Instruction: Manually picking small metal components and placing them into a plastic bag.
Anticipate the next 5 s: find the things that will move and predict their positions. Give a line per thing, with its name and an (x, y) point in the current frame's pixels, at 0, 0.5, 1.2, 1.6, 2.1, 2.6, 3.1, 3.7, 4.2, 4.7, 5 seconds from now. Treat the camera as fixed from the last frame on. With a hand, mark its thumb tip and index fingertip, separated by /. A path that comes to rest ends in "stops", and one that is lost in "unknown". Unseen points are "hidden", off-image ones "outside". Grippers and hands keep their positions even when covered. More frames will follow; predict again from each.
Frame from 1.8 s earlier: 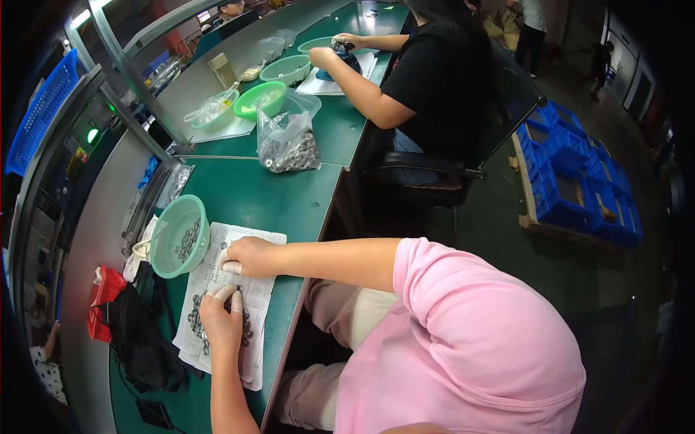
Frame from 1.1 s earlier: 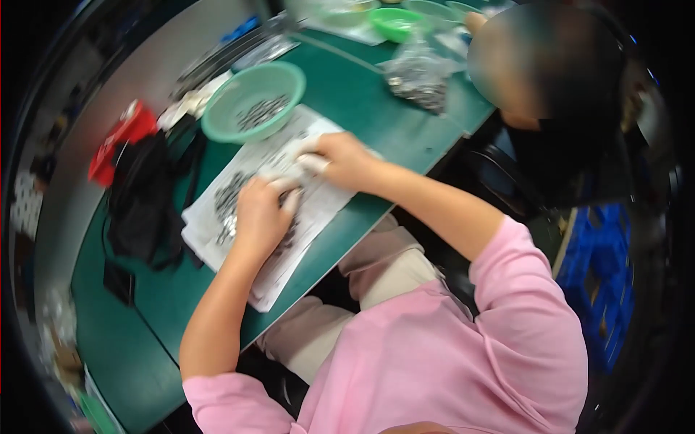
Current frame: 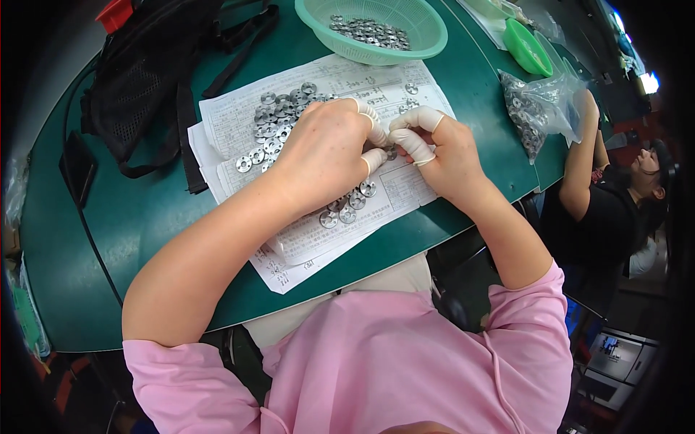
left hand: (380, 156)/(379, 145) (373, 153)/(371, 142) (377, 154)/(378, 144) (377, 153)/(377, 144) (370, 151)/(378, 143) (369, 130)/(379, 123) (368, 128)/(377, 125) (368, 130)/(382, 125) (357, 187)/(358, 166) (352, 168)/(348, 159) (365, 147)/(364, 133)
right hand: (397, 134)/(397, 125) (394, 139)/(398, 133) (407, 138)/(405, 134) (397, 146)/(400, 140) (393, 148)/(394, 144) (398, 135)/(395, 129) (386, 140)/(386, 132) (394, 134)/(393, 128) (403, 107)/(397, 112) (394, 106)/(394, 103) (391, 107)/(392, 101)

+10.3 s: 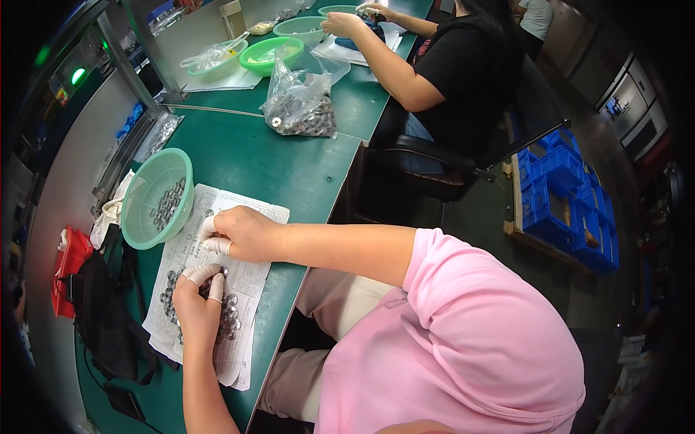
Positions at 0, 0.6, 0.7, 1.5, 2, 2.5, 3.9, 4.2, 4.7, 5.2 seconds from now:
left hand: (216, 279)/(214, 269) (216, 279)/(213, 268) (216, 279)/(213, 268) (215, 278)/(210, 267) (215, 280)/(213, 270) (223, 274)/(222, 266) stops
right hand: (210, 249)/(209, 241) (207, 247)/(207, 238) (206, 246)/(207, 238) (206, 245)/(206, 238) (206, 248)/(203, 240) (221, 245)/(220, 243) (222, 250)/(223, 246) (225, 251)/(226, 249) (226, 265)/(224, 259) (226, 256)/(225, 251)

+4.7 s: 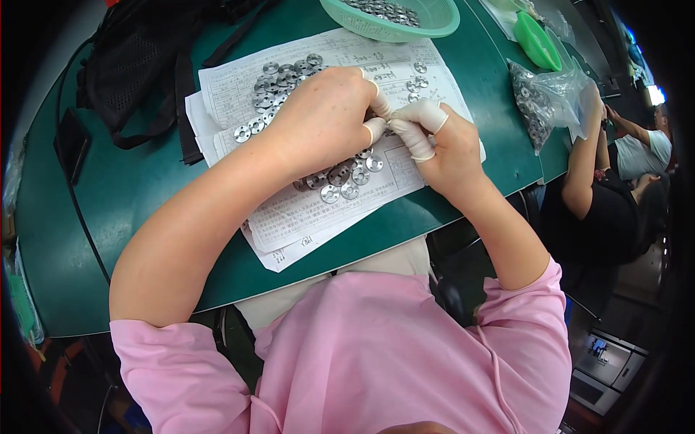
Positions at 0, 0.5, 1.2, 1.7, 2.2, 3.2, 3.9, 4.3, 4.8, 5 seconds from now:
small round metal disc: (389, 130) (392, 128) (405, 131) (407, 134) (405, 131) (425, 115) (415, 133) hidden hidden hidden
left hand: (375, 126)/(381, 117) (374, 120)/(381, 112) (383, 131)/(385, 123) (381, 137)/(379, 136) (384, 136)/(393, 126) (414, 115)/(417, 101) (383, 149)/(404, 138) (373, 152)/(399, 138) (378, 152)/(392, 142) (386, 152)/(400, 142)
right hand: (393, 124)/(398, 117) (401, 117)/(400, 112) (421, 113)/(414, 110) (410, 121)/(412, 115) (409, 116)/(409, 110) (438, 103)/(421, 105) (415, 122)/(417, 111) (414, 124)/(420, 120) (414, 119)/(421, 116) (408, 127)/(415, 122)

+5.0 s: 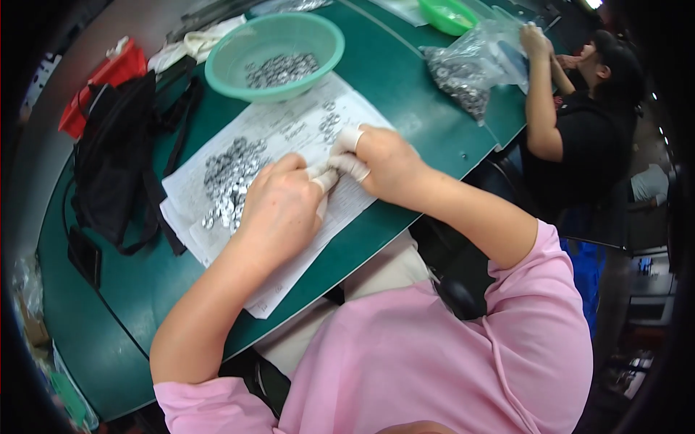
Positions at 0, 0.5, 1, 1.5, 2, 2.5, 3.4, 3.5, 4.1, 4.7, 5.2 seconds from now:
left hand: (323, 193)/(333, 180) (323, 191)/(331, 171) (331, 165)/(333, 143) (333, 165)/(335, 142) (329, 161)/(334, 141) (330, 196)/(343, 175) (347, 210)/(337, 191) (346, 210)/(338, 190) (335, 194)/(336, 180) (351, 136)/(371, 118) (496, 46)/(505, 34)
right hand: (336, 163)/(340, 156) (335, 155)/(338, 148) (353, 132)/(338, 150) (359, 134)/(341, 156) (361, 135)/(347, 155) (346, 157)/(346, 150) (331, 167)/(332, 156) (329, 172)/(329, 161) (344, 130)/(341, 129) (334, 150)/(323, 146) (314, 159)/(306, 156)

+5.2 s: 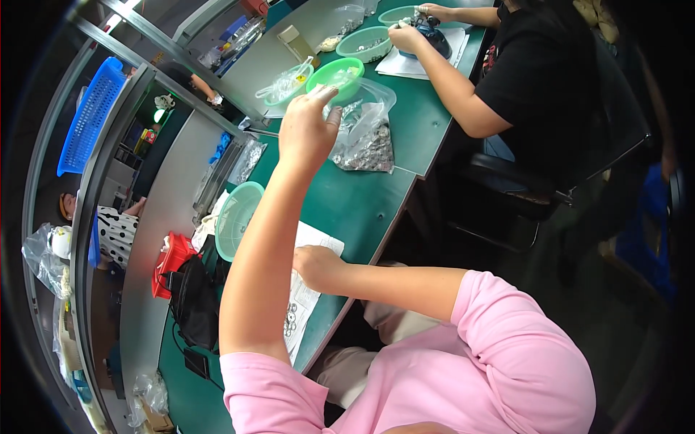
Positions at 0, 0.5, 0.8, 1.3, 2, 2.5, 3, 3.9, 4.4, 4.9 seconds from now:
left hand: (336, 108)/(333, 89) (267, 283)/(259, 264) (289, 305)/(290, 295) (293, 291)/(292, 285) (294, 284)/(292, 276) (301, 284)/(303, 276) (305, 285)/(305, 275) (305, 282)/(308, 274) (297, 279)/(299, 268) (305, 289)/(309, 286)
right hand: (297, 268)/(293, 269) (297, 261)/(292, 257) (300, 261)/(297, 253) (294, 258)/(296, 251) (293, 254)/(292, 248) (298, 256)/(299, 254) (307, 268)/(309, 262) (310, 270)/(310, 265) (305, 263)/(306, 256) (308, 263)/(309, 258)

